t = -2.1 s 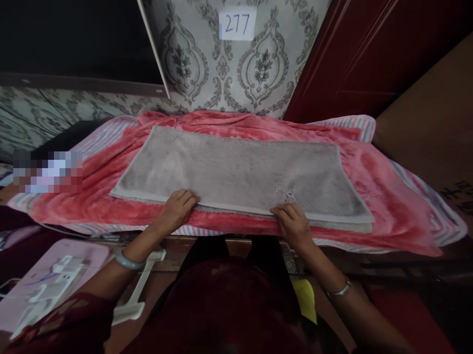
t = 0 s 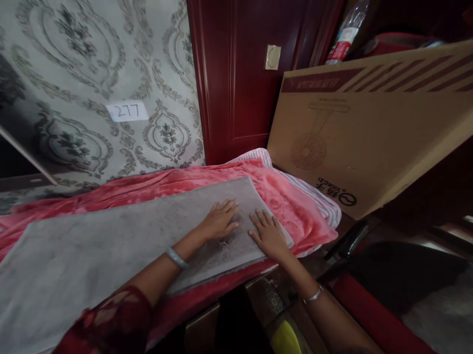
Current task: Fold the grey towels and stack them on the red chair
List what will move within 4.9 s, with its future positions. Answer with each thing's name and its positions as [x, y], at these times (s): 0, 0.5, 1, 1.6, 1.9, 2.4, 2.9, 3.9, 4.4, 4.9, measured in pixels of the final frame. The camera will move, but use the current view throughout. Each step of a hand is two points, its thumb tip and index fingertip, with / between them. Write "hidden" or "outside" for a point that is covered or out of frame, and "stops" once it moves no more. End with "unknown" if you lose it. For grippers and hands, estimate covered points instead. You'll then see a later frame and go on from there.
grey towel: [148, 244] [148, 244] [148, 244] [148, 244] [148, 244] [139, 230] [140, 231] [169, 242] [161, 246] [169, 247]
left hand: [236, 227]/[239, 211] [243, 231]/[246, 215] [232, 216]/[234, 206] [191, 198]/[189, 192] [179, 194]/[179, 197] [174, 195]/[173, 200] [175, 197]/[174, 201] [96, 219]/[94, 224] [43, 222]/[35, 234] unknown
right hand: [248, 231]/[248, 216] [236, 193]/[234, 182] [240, 193]/[241, 185] [245, 188]/[247, 182] [249, 175]/[250, 179] [250, 178]/[252, 182] [250, 180]/[253, 184] [250, 184]/[253, 183] [246, 179]/[255, 185] [251, 181]/[259, 187]

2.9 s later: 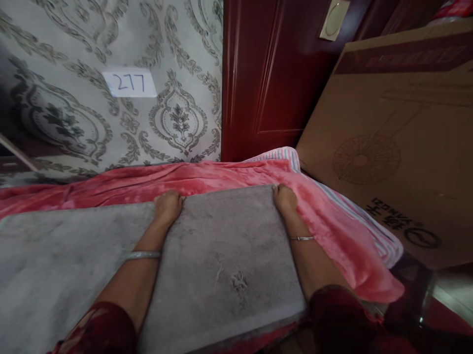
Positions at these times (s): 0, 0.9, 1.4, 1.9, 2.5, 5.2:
grey towel: [126, 258] [170, 272] [155, 274] [184, 268] [153, 271] hidden
left hand: [182, 197]/[180, 200] [84, 216]/[83, 221] [22, 214]/[14, 226] unknown
right hand: [275, 185]/[276, 189] [274, 190]/[275, 187] [270, 184]/[278, 191] [276, 186]/[284, 195] [275, 186]/[280, 187] [277, 240]/[278, 223]

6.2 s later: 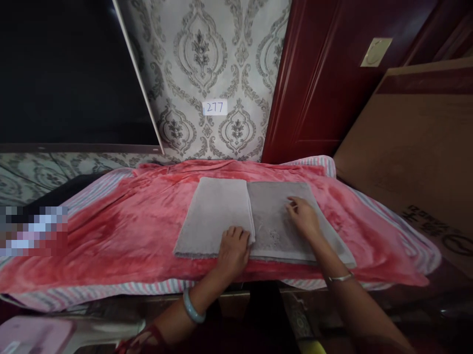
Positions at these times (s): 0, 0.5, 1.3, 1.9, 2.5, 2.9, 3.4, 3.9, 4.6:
left hand: [246, 245]/[249, 236] [244, 241]/[251, 235] [232, 245]/[239, 235] [195, 233]/[192, 218] [194, 232]/[191, 217] [192, 231]/[191, 219] [216, 192]/[212, 183] [219, 195]/[214, 187] [217, 234]/[216, 216]
right hand: [286, 207]/[285, 200] [244, 194]/[246, 185] [253, 204]/[255, 192] [255, 224]/[253, 212] [235, 202]/[237, 186] [231, 203]/[238, 192] [230, 191]/[237, 183] [232, 192]/[238, 185] [201, 203]/[196, 196]

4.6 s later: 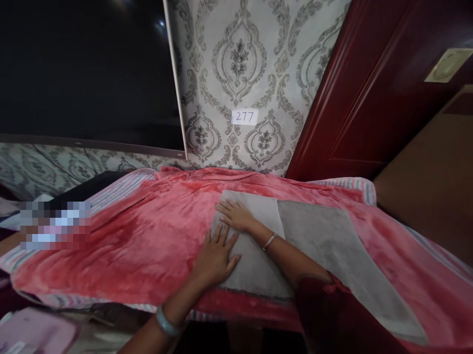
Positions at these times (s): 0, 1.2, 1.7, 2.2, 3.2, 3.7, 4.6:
grey towel: [292, 248] [292, 248] [292, 248] [292, 248] [283, 241] [284, 242] [255, 239]
left hand: [238, 255]/[237, 234] [236, 252]/[237, 234] [236, 256]/[235, 237] [235, 256]/[235, 238] [234, 248]/[234, 234] stops
right hand: [221, 215]/[216, 206] [265, 205]/[267, 196] [220, 216]/[214, 207] [228, 198]/[228, 191] [367, 243]/[374, 236] [368, 258]/[364, 257] [229, 219]/[227, 209]

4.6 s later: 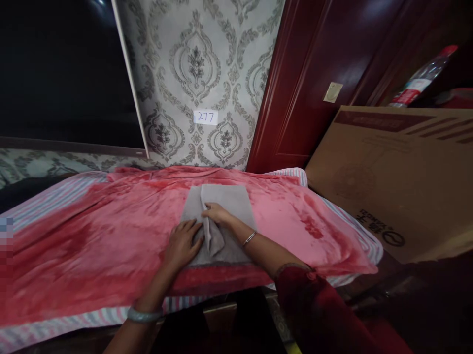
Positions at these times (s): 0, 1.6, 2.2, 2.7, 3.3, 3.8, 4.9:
right hand: [198, 211]/[195, 203] [243, 236]/[235, 231] [216, 250]/[210, 232] [208, 239]/[204, 223] [209, 240]/[203, 225] [227, 195]/[229, 187] [227, 199]/[229, 193]

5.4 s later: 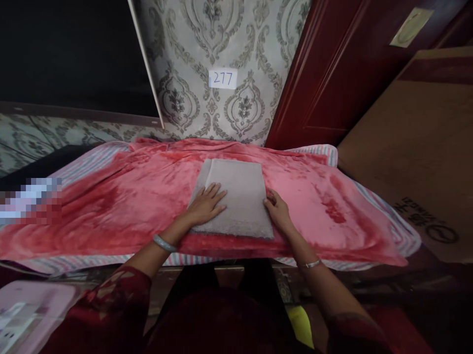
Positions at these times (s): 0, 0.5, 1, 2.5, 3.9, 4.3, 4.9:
grey towel: [233, 196] [233, 196] [231, 195] [210, 192] [222, 189] [222, 194] [223, 197]
left hand: [224, 206]/[226, 192] [225, 220]/[227, 202] [223, 218]/[225, 201] [219, 165]/[223, 159] [196, 174]/[195, 170] [191, 201]/[190, 191] [181, 205]/[179, 194]
right hand: [265, 200]/[266, 188] [261, 207]/[263, 196] [262, 202]/[263, 191] [240, 181]/[233, 183] [252, 185]/[251, 178] [251, 198]/[249, 193] [258, 209]/[259, 194]

